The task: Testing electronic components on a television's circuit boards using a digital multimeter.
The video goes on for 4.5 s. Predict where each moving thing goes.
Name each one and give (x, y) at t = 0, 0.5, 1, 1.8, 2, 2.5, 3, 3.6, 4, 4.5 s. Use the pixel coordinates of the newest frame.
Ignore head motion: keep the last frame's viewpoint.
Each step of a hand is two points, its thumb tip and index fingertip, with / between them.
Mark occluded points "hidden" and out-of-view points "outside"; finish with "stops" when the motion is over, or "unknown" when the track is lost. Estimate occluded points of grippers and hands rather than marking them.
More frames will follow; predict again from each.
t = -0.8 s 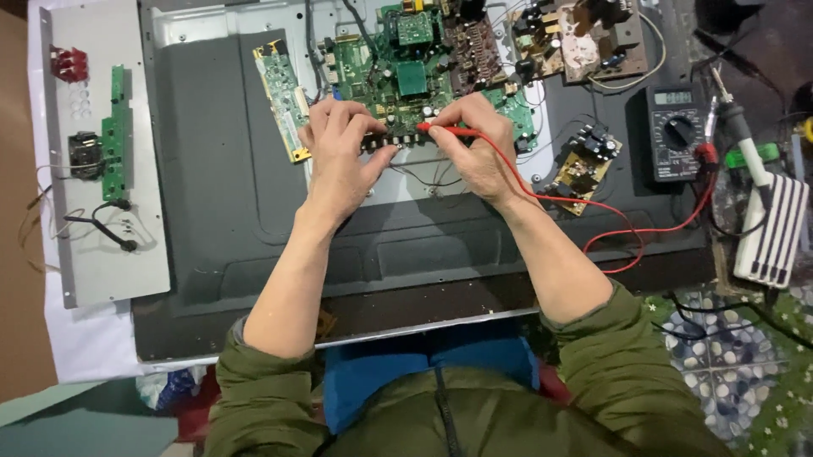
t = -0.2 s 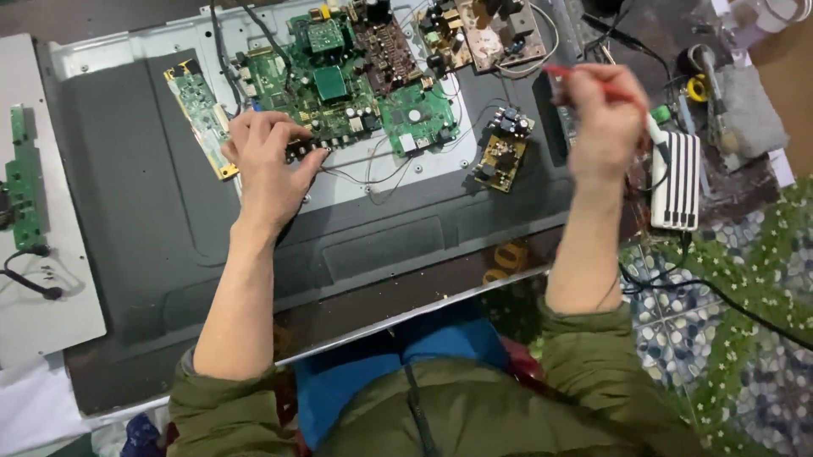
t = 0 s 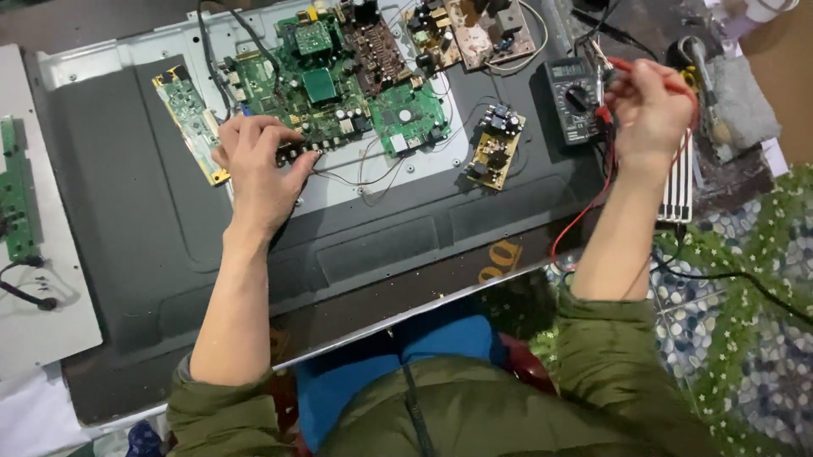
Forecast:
red test probe with lead: (635, 70) (613, 93) (577, 113) (561, 115) (561, 114) (595, 113) (630, 93) (600, 102) (593, 88) (593, 88)
black digital multimeter: (575, 100) (564, 104) (531, 117) stops
small yellow circuit board: (494, 146) (494, 146) (494, 146) (473, 137) (466, 118) (464, 108) stops
left hand: (316, 151)/(299, 142) (315, 152)/(298, 140) (314, 150)/(299, 139) (471, 183)/(468, 165) (467, 156)/(460, 143) (476, 148)/(462, 125) (484, 165)/(477, 150) (489, 169)/(483, 153) (473, 164)/(465, 150) (424, 163)/(415, 159)
right hand: (637, 66)/(639, 69) (603, 90)/(601, 88) (563, 107)/(566, 103) (561, 103)/(558, 100) (562, 102)/(558, 100) (587, 105)/(586, 104) (644, 94)/(631, 86) (627, 92)/(595, 85) (710, 107)/(717, 95) (618, 91)/(610, 94)

